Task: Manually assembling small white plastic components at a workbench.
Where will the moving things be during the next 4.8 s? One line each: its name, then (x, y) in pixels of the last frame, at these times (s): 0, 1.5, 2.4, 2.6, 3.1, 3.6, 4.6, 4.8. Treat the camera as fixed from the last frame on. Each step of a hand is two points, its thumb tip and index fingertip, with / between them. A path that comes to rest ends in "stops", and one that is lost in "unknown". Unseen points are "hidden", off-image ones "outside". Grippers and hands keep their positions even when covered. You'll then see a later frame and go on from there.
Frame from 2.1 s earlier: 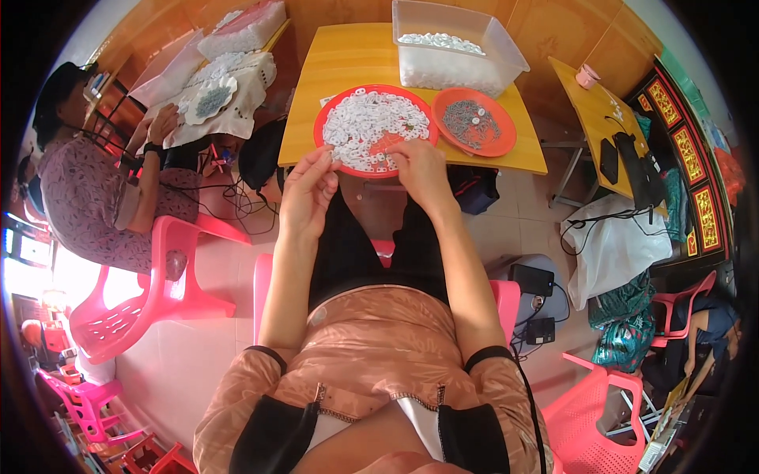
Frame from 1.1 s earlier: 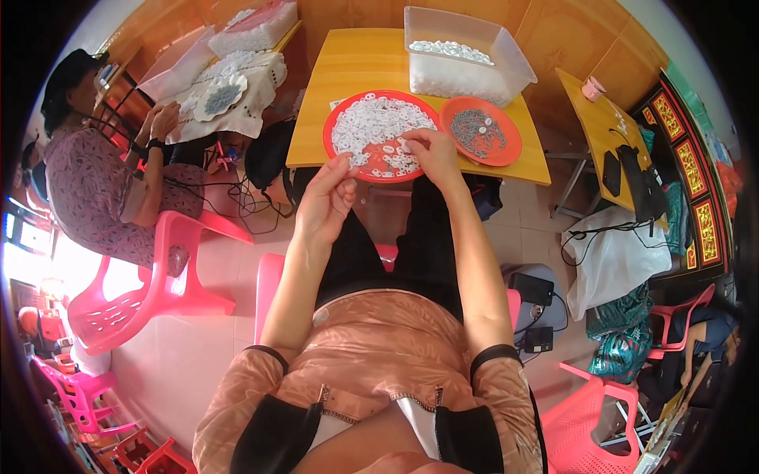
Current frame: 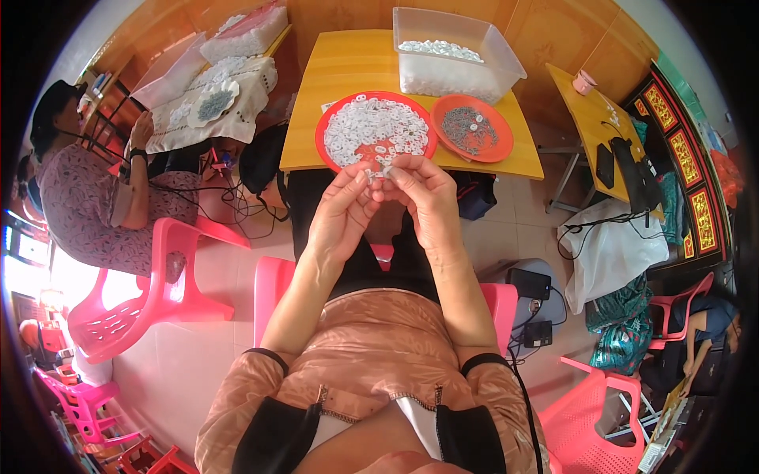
small white plastic base piece: (370, 173) (373, 171) (362, 190) (359, 192) (362, 189) (364, 184) (365, 177) (360, 177)
small white plastic cap piece: (387, 171) (377, 168) (364, 187) (360, 188) (362, 186) (365, 181) (366, 175) (361, 175)
left hand: (359, 176)/(370, 166) (369, 180)/(366, 172) (367, 197)/(379, 178) (365, 199)/(374, 182) (356, 195)/(375, 174) (356, 182)/(369, 172) (366, 181)/(377, 165) (353, 177)/(373, 163)
right hand: (395, 175)/(389, 162) (390, 175)/(393, 160) (379, 190)/(392, 176) (376, 190)/(391, 177) (380, 183)/(367, 191) (370, 196)/(367, 185) (381, 179)/(370, 190) (373, 190)/(374, 176)

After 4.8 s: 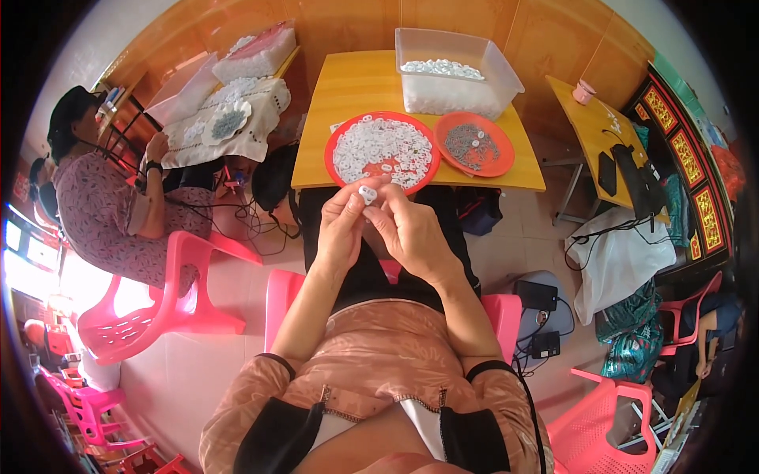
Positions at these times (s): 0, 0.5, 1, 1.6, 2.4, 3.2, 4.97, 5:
small white plastic base piece: (366, 194) (365, 204) (360, 210) (338, 184) hidden hidden (364, 189) (363, 188)
small white plastic cap piece: (368, 192) (366, 202) (362, 208) (340, 182) hidden hidden (364, 186) (364, 185)
left hand: (360, 194)/(379, 181) (355, 201)/(377, 190) (347, 205)/(375, 194) (311, 182)/(357, 166) (384, 168)/(410, 159) (390, 155)/(397, 143) (352, 189)/(377, 180) (355, 189)/(379, 178)
right hand: (379, 206)/(380, 193) (369, 219)/(381, 206) (363, 223)/(377, 209) (348, 208)/(370, 178) (411, 138)/(424, 127) (414, 143)/(429, 133) (372, 186)/(365, 205) (374, 186)/(367, 203)

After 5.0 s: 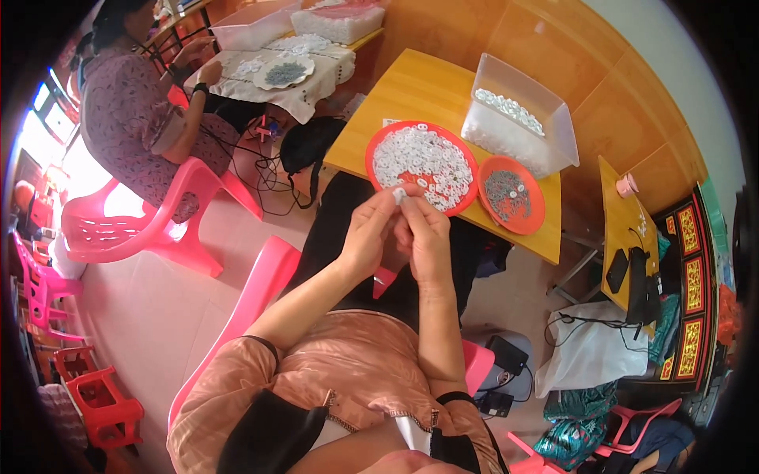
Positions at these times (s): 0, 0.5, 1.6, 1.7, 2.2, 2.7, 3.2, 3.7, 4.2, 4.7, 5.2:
left hand: (390, 194)/(416, 192) (401, 202)/(420, 199) (452, 136)/(453, 129) (443, 144)/(445, 137) (426, 161)/(427, 158) (427, 173)/(426, 170) (432, 173)/(425, 167) (382, 198)/(386, 206) (419, 181)/(413, 180) (424, 176)/(416, 170) (416, 212)/(416, 218)
right hand: (410, 199)/(396, 212) (414, 205)/(400, 213) (478, 203)/(469, 209) (489, 203)/(479, 210) (511, 203)/(498, 210) (506, 201)/(493, 208) (497, 201)/(487, 206) (400, 209)/(399, 200) (468, 198)/(466, 196) (472, 198)/(469, 197) (446, 197)/(444, 195)

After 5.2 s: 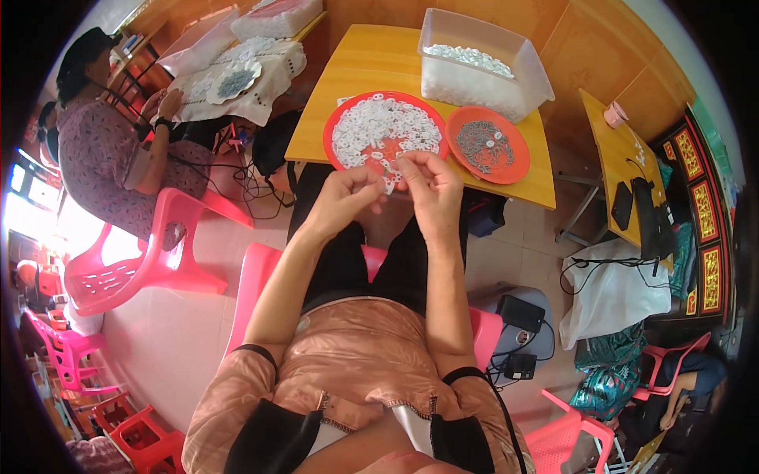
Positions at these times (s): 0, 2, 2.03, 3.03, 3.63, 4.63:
left hand: (382, 184)/(384, 190) (326, 177)/(330, 177) (334, 182)/(337, 182) (326, 260)/(328, 231) (335, 258)/(340, 232) (391, 250)/(402, 230)
right hand: (408, 162)/(406, 160) (449, 134)/(443, 138) (447, 134)/(441, 139) (395, 144)/(390, 150) (378, 146)/(374, 152) (366, 148)/(363, 155)

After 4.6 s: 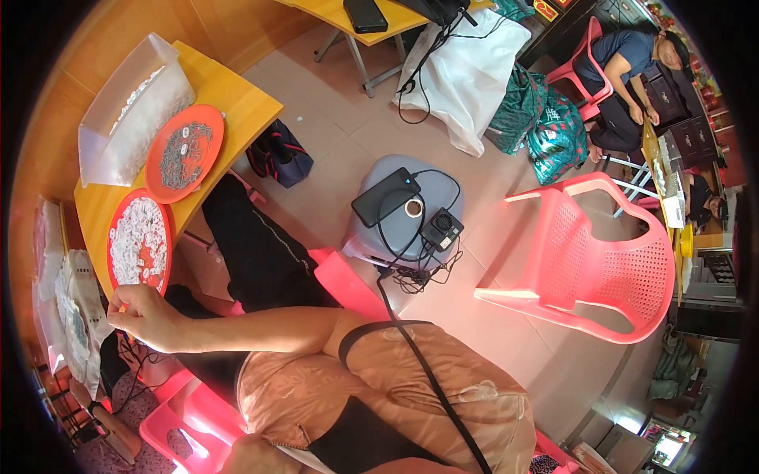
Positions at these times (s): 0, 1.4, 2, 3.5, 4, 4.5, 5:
left hand: (195, 344)/(178, 331) (204, 306)/(193, 291) (152, 339)/(145, 330) (150, 343)/(133, 330) (145, 349)/(129, 338) stops
right hand: (116, 319)/(123, 321) (113, 316)/(120, 318) (136, 296)/(137, 297) (142, 327)/(142, 324) (148, 333)/(146, 332) (149, 335)/(150, 336) (150, 338)/(149, 337)

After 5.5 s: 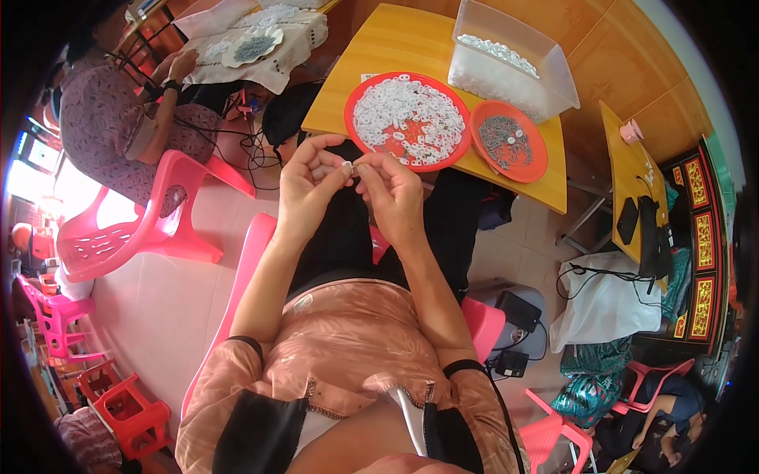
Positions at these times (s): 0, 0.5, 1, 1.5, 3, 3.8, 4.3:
right hand: (365, 167)/(360, 164) (369, 168)/(365, 165) (374, 163)/(368, 160) (372, 166)/(366, 165) (388, 153)/(376, 153) (377, 161)/(367, 160) (375, 166)/(370, 163)

